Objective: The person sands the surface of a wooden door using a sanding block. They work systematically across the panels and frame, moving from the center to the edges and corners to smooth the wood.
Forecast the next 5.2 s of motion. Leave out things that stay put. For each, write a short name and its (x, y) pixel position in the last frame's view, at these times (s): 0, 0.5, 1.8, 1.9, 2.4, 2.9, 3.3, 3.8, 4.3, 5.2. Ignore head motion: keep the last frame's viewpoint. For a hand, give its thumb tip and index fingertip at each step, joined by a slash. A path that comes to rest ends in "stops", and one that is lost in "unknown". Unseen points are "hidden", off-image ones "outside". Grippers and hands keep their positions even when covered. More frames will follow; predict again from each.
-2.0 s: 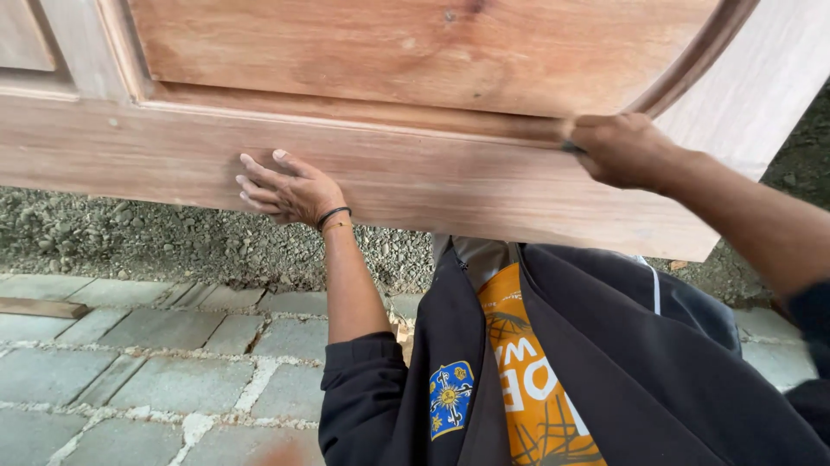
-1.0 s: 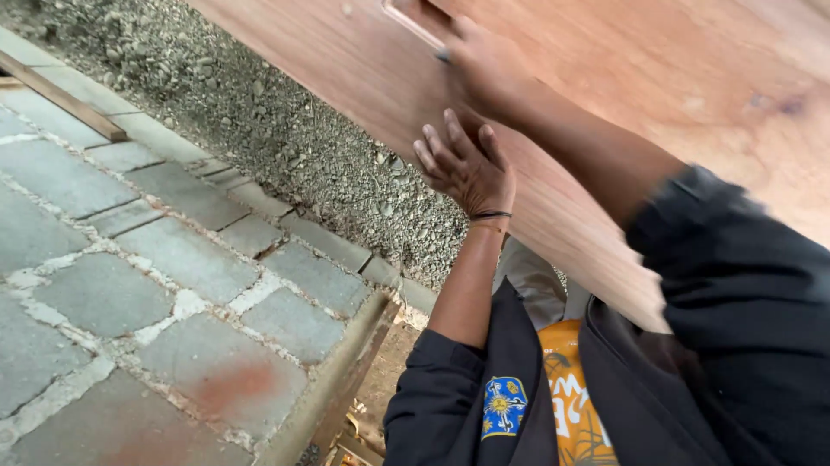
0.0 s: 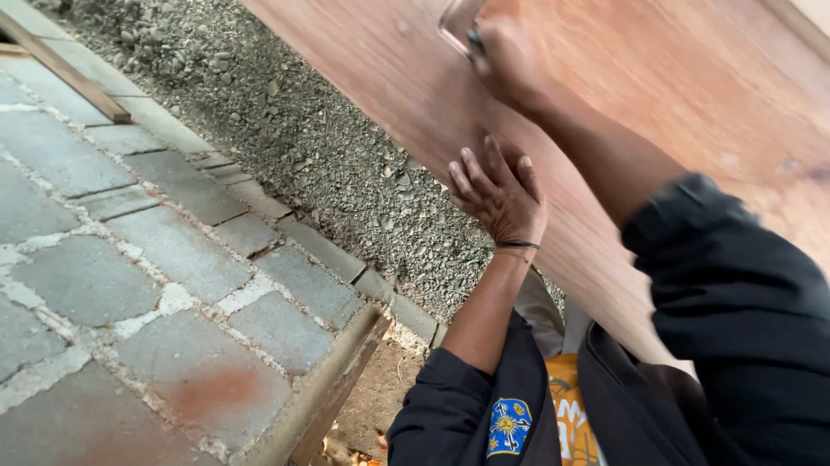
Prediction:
dark grey sanding block: (475, 40) (491, 61) (771, 321) (800, 338) (801, 356) (786, 350) (801, 353) outside (800, 334) (802, 342)
left hand: (523, 160)/(489, 141) (526, 162)/(490, 142) (522, 154)/(491, 135) (521, 153)/(492, 135) (527, 152)/(499, 135) (529, 153)/(502, 135) (523, 150)/(498, 133) (770, 302)/(746, 258) (798, 338)/(792, 332) (789, 329)/(788, 338)
right hand: (475, 46)/(481, 57) (497, 68)/(482, 58) (784, 330)/(770, 320) outside/(821, 346) (783, 334)/(800, 344) (775, 339)/(788, 336) (783, 334)/(797, 335) outside outside outside

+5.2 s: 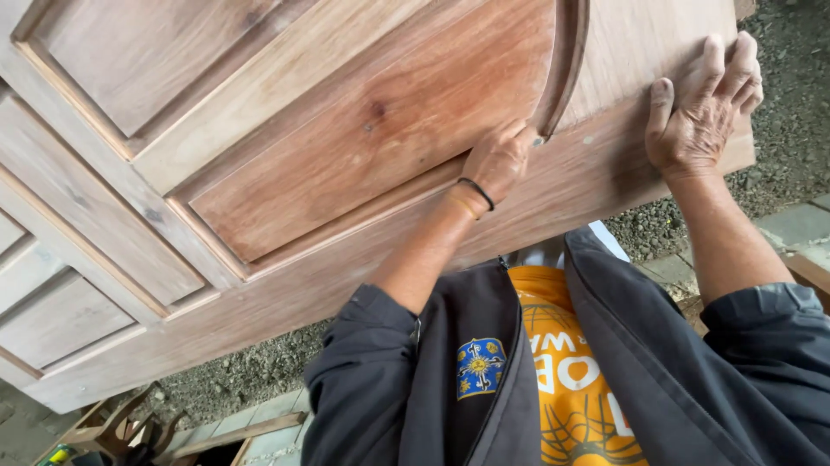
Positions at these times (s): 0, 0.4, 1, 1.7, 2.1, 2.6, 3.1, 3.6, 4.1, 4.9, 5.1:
dark grey sanding block: (537, 140) (544, 142) (513, 163) (479, 173) (419, 201) (482, 172) (348, 233) (315, 254) (381, 216) (390, 219) (392, 236)
left hand: (522, 145)/(526, 152) (536, 146)/(542, 150) (502, 163)/(513, 160) (469, 180)/(476, 177) (423, 193)/(414, 176) (286, 279)/(267, 295) (274, 281)/(258, 307) stops
right hand: (663, 81)/(714, 38) (661, 83)/(713, 40) (658, 82)/(710, 41) (670, 73)/(691, 99) (545, 147)/(556, 108) (487, 173)/(479, 169) (367, 230)/(353, 235) (317, 253)/(314, 254) (381, 219)/(381, 217) (401, 212)/(385, 219) (408, 236)/(383, 237)

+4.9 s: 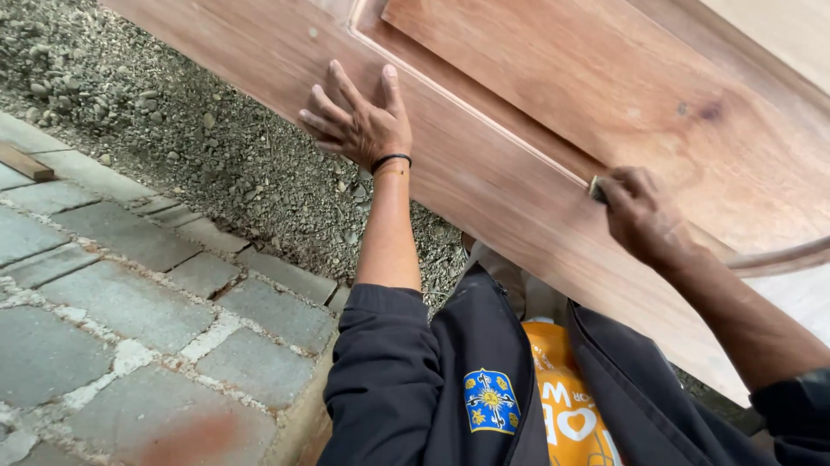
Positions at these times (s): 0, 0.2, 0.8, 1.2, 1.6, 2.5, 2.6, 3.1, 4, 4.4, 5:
dark grey sanding block: (599, 190) (596, 207) (550, 128) (603, 163) (438, 65) (395, 43) (388, 40) (362, 27) (472, 81) (369, 23) (558, 152)
left hand: (391, 74)/(331, 69) (393, 74)/(333, 68) (392, 75)/(338, 68) (394, 74)/(338, 67) (384, 78)/(334, 69) (377, 78)/(335, 68) (377, 77)/(336, 68) (375, 79)/(333, 70) (378, 83)/(333, 73) (370, 80)/(330, 72) (379, 83)/(337, 72)
right hand: (617, 199)/(599, 187) (605, 223)/(591, 199) (526, 156)/(500, 129) (580, 184)/(552, 161) (408, 86)/(391, 54) (391, 82)/(369, 35) (408, 84)/(382, 38) (382, 74)/(362, 13) (471, 95)/(486, 84) (373, 28)/(386, 28) (557, 155)/(573, 166)

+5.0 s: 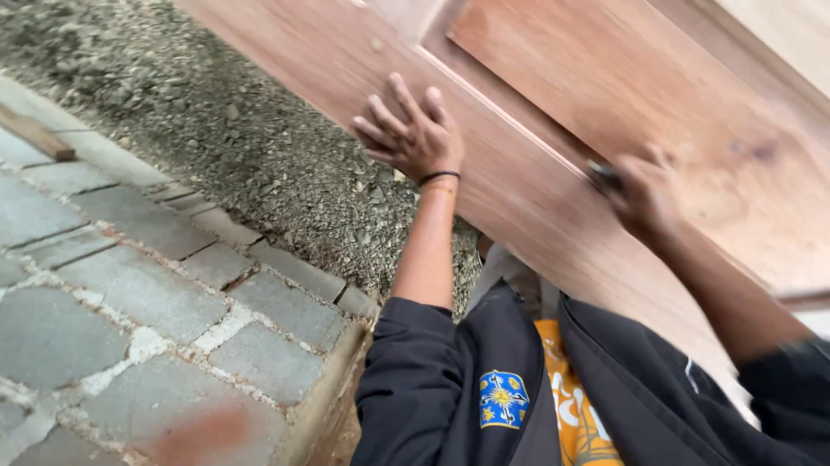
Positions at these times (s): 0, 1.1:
dark grey sanding block: (602, 173) (688, 243)
right hand: (600, 176)/(617, 188) (678, 249)/(693, 245)

